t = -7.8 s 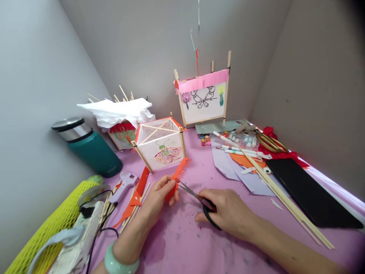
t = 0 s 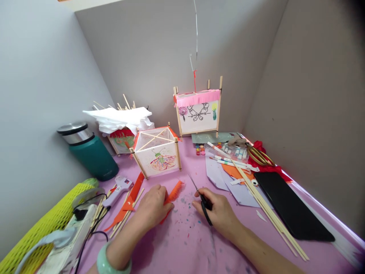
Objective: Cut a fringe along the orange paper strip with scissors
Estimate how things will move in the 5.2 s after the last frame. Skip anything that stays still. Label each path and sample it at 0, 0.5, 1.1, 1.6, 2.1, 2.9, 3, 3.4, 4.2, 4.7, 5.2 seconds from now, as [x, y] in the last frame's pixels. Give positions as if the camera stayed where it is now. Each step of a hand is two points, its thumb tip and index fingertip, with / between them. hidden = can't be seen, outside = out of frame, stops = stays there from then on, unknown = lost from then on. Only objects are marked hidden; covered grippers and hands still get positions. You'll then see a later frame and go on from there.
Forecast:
fringed orange paper strip: [171, 198] [167, 181] [167, 180] [175, 184] stops
black-handled scissors: [201, 198] [198, 203] [191, 202] [191, 205] stops
left hand: [171, 204]/[167, 203] [173, 183]/[170, 187] [172, 183]/[170, 190] [178, 189]/[176, 194] stops
right hand: [195, 203]/[197, 200] [192, 216]/[197, 210] [187, 222]/[194, 214] [184, 222]/[194, 215] [183, 220]/[189, 209] [181, 218]/[189, 209] [181, 218]/[188, 209] [181, 220]/[189, 211] [182, 216]/[189, 210] [183, 217]/[190, 212] [183, 217]/[191, 213]

